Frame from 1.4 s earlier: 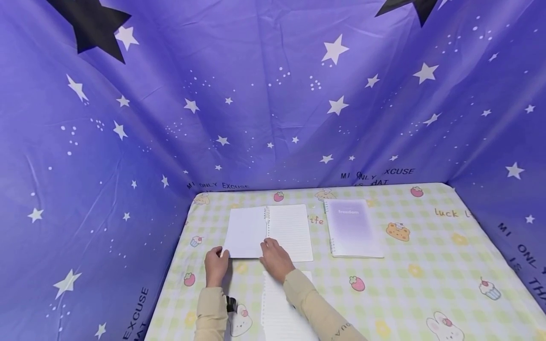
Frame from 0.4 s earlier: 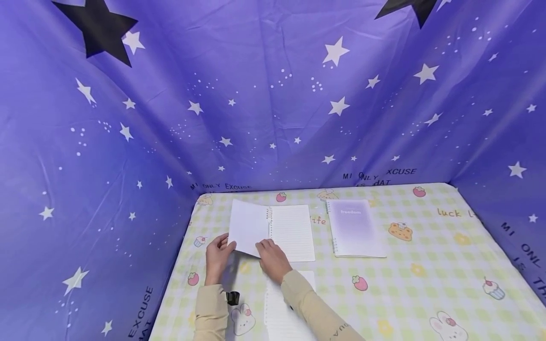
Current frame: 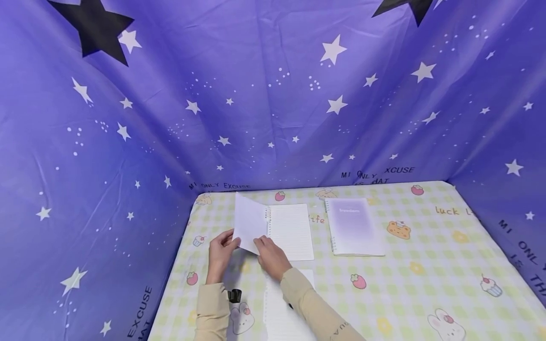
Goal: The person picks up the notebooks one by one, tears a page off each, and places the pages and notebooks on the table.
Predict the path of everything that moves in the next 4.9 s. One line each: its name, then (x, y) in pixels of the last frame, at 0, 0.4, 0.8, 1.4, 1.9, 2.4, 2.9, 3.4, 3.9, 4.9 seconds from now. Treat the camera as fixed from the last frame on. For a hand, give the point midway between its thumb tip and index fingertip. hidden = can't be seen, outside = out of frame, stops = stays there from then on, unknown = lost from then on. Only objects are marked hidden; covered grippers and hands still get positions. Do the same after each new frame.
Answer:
dark blue spiral notebook with white lettering: (271, 229) (274, 228) (278, 228) (283, 227) (282, 226) (285, 226) (288, 229) (284, 229) (276, 228) (277, 228)
left hand: (244, 235) (252, 235) (259, 230) (271, 234) (279, 238) (284, 243) (288, 251) (284, 254) (277, 252) (286, 246)
right hand: (263, 249) (264, 243) (264, 241) (272, 232) (291, 229) (306, 234) (312, 247) (305, 248) (297, 247) (303, 242)

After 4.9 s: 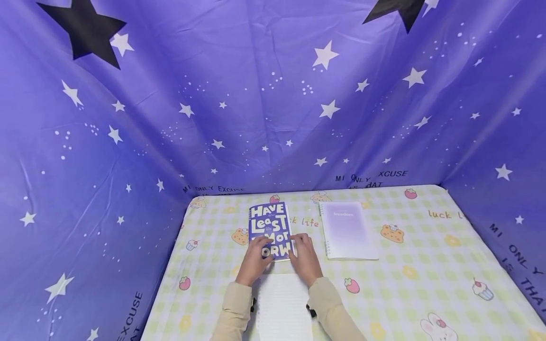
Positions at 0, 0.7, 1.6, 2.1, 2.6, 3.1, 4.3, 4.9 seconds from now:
left hand: (280, 249) (307, 250) (336, 253) (346, 252) (347, 253) (349, 251) (349, 249) (350, 247)
right hand: (297, 245) (330, 241) (372, 245) (374, 245) (375, 246) stops

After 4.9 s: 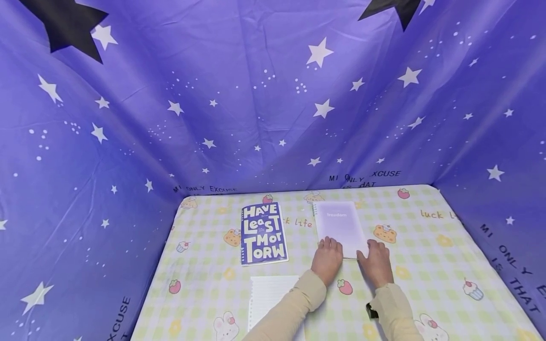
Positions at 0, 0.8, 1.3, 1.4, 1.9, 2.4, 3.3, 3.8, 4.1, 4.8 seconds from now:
pale purple spiral notebook: (340, 229) (340, 229) (341, 229) (341, 229) (341, 229) (342, 229) (337, 225) (332, 225) (330, 226) (324, 227)
left hand: (343, 248) (343, 252) (345, 252) (344, 250) (345, 254) (345, 253) (341, 245) (333, 242) (329, 242) (320, 241)
right hand: (372, 248) (373, 248) (374, 249) (375, 248) (374, 250) (374, 243) (359, 230) (339, 230) (329, 232) (318, 238)

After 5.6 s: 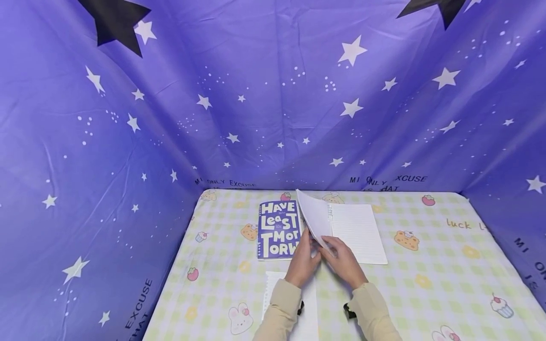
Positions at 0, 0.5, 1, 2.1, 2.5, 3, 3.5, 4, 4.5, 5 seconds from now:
left hand: (322, 239) (307, 236) (297, 241) (306, 251) (317, 250) (345, 260) unknown
right hand: (328, 244) (324, 248) (323, 252) (324, 252) (335, 238) (343, 229) (345, 223) (343, 220) stops

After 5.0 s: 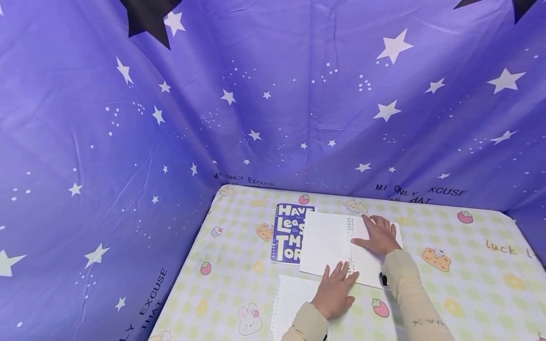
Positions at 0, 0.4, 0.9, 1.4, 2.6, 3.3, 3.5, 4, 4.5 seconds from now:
white notebook page: (372, 257) (372, 256) (374, 254) (383, 256) (383, 248) (382, 254) (384, 255) (382, 263) (378, 269)
right hand: (366, 228) (367, 229) (391, 227) (390, 233) (378, 251) (375, 253) (375, 255) (375, 257) (376, 261)

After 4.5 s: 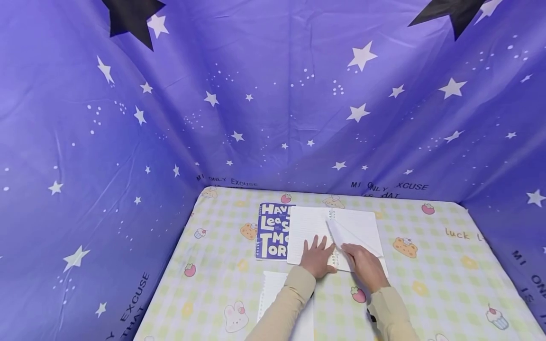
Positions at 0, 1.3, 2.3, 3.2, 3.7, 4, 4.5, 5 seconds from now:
white notebook page: (352, 241) (354, 254) (356, 268) (355, 275) (358, 281) (359, 284) (360, 279) (361, 275)
left hand: (343, 259) (341, 266) (342, 254) (344, 255) (344, 256) (341, 255) (339, 242) (344, 261)
right hand: (353, 251) (374, 267) (380, 289) (384, 290) (389, 290) (393, 284) (398, 278) (400, 269)

